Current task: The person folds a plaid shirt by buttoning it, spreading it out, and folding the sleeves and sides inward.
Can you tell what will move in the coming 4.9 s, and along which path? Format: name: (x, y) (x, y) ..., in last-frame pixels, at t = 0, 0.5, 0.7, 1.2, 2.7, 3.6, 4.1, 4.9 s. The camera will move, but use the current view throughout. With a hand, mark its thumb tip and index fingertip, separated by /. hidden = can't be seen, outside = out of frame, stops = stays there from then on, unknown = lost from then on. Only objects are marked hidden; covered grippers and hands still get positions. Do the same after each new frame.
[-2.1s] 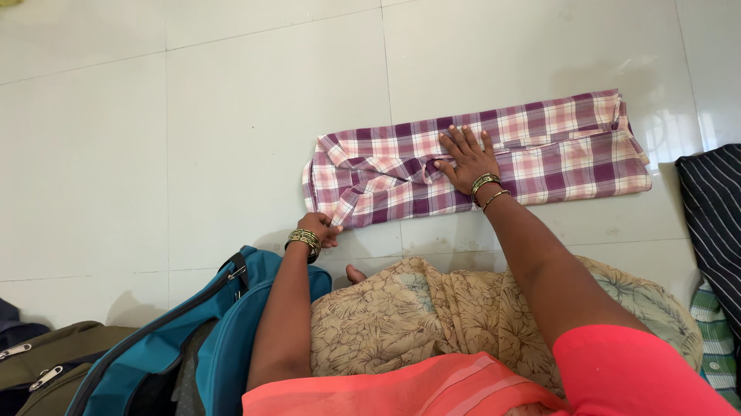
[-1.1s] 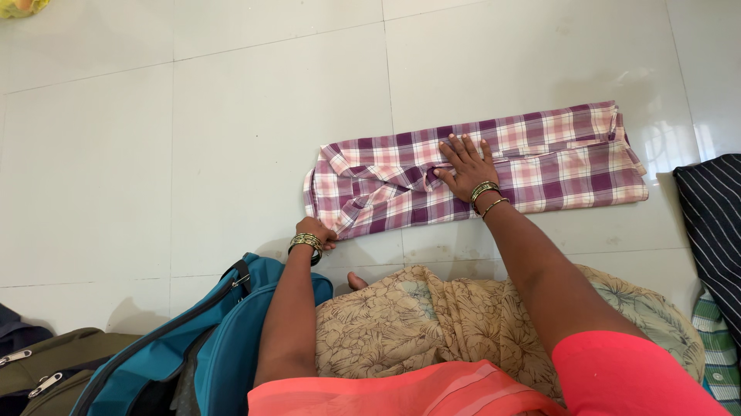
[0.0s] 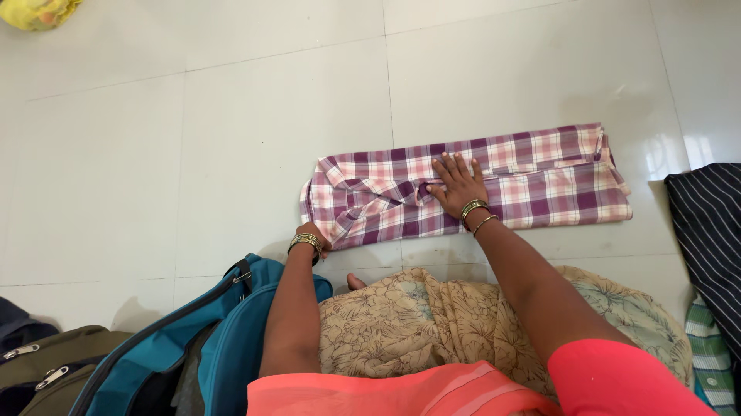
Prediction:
purple and pink plaid shirt: (463, 188) (460, 190) (457, 190) (447, 191) (448, 196) (448, 195) (448, 195) (405, 196)
left hand: (328, 245)/(320, 244) (414, 188)/(403, 172) (433, 195)/(423, 175) (427, 194)/(416, 175) (430, 195)/(419, 176) (431, 195)/(419, 176) (432, 195)/(420, 176) (407, 198)/(406, 175)
right hand: (430, 187)/(436, 161) (429, 190)/(434, 163) (431, 189)/(433, 163) (506, 174)/(512, 148) (574, 183)/(603, 167) (573, 173)/(593, 162) (576, 172)/(587, 162) (468, 163)/(472, 150)

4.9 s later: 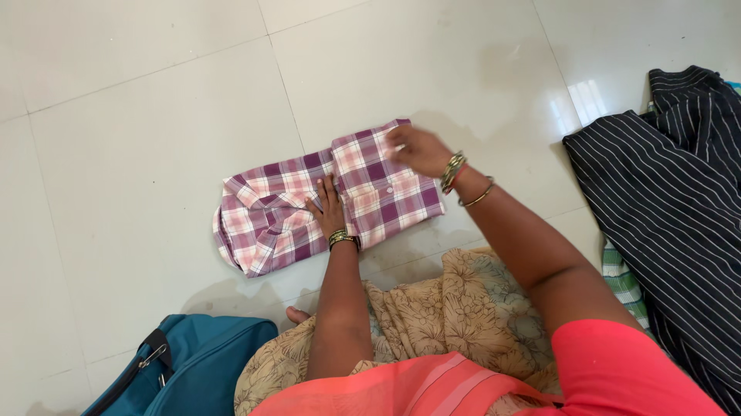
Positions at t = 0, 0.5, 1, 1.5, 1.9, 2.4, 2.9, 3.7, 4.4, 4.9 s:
left hand: (337, 198)/(331, 174) (334, 198)/(337, 183) (330, 200)/(332, 179) (334, 198)/(335, 183) (323, 186)/(325, 177) (377, 187)/(364, 164) (378, 183)/(362, 163) (386, 184)/(364, 163) stops
right hand: (385, 158)/(387, 143) (376, 192)/(373, 185) (362, 188)/(366, 186) (359, 186)/(360, 182) (359, 187)/(357, 177) (368, 187)/(367, 168) (396, 151)/(391, 137) (400, 124)/(403, 125) (397, 125)/(411, 117) (352, 163)/(351, 141)

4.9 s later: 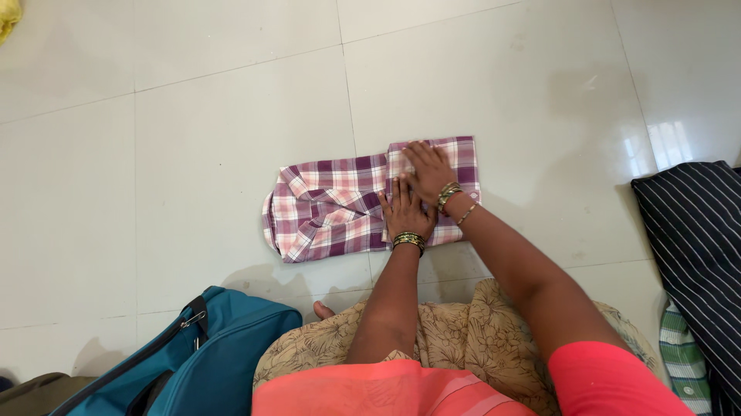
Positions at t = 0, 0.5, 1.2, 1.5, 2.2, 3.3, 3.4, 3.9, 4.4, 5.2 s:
purple and pink plaid shirt: (374, 200) (374, 201) (373, 201) (375, 201) (377, 202) (417, 190) (418, 181) (421, 176) (458, 151) (438, 202)
left hand: (435, 200)/(415, 175) (432, 203)/(414, 179) (433, 198)/(415, 174) (430, 197)/(416, 174) (392, 195)/(376, 177) (313, 225)/(291, 215) (318, 224)/(298, 214) (331, 233)/(318, 224) (347, 247)/(345, 251) (339, 244)/(338, 244)
right hand: (405, 171)/(407, 149) (392, 178)/(398, 145) (439, 172)/(463, 143) (418, 199)/(439, 166) (420, 199)/(441, 168) (444, 214)/(446, 169) (453, 199)/(453, 156) (414, 232)/(398, 205) (403, 248)/(405, 217) (402, 276)/(387, 277)

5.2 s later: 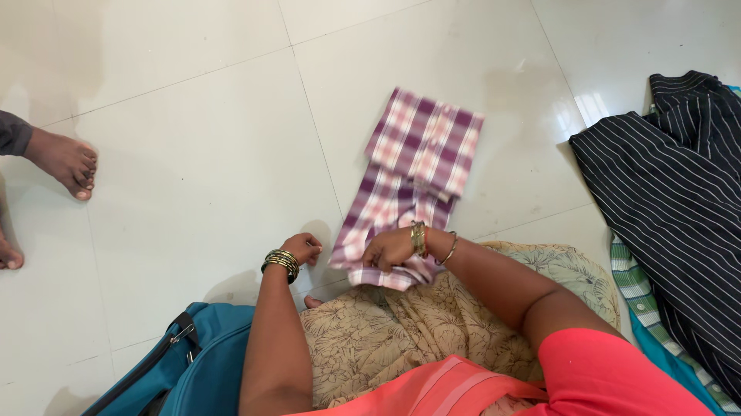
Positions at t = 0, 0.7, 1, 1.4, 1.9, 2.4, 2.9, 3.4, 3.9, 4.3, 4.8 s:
purple and pink plaid shirt: (409, 191) (402, 203) (402, 210) (403, 209) (399, 197) stops
left hand: (320, 247)/(319, 248) (361, 228)/(352, 220) (366, 227)/(358, 239) (354, 204)/(348, 205) (349, 196)/(336, 187) (393, 210)/(389, 213) (399, 216)/(394, 204) (401, 215)/(391, 204) (400, 217)/(392, 203) (400, 218)/(392, 201) (401, 222)/(400, 214)
right hand: (385, 265)/(372, 269) (449, 194)/(464, 175) (446, 183)/(457, 166) (435, 174)/(438, 165) (430, 166)/(434, 157) (420, 195)/(433, 197) (409, 192)/(417, 196) (398, 193)/(399, 190) (391, 191)/(392, 187) stops

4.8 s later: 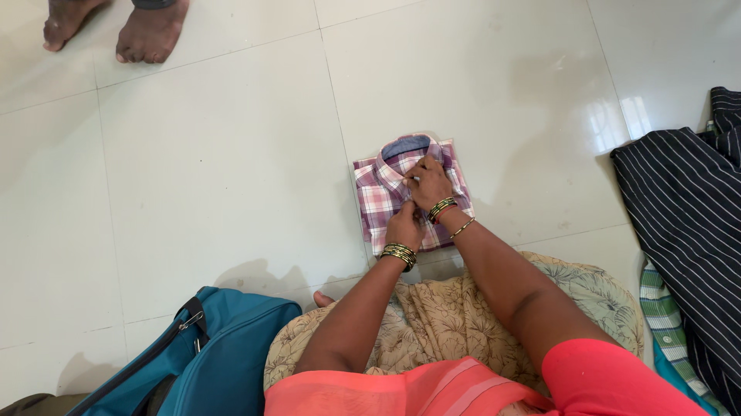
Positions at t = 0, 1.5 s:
right hand: (406, 181)/(409, 179) (419, 162)/(419, 158)

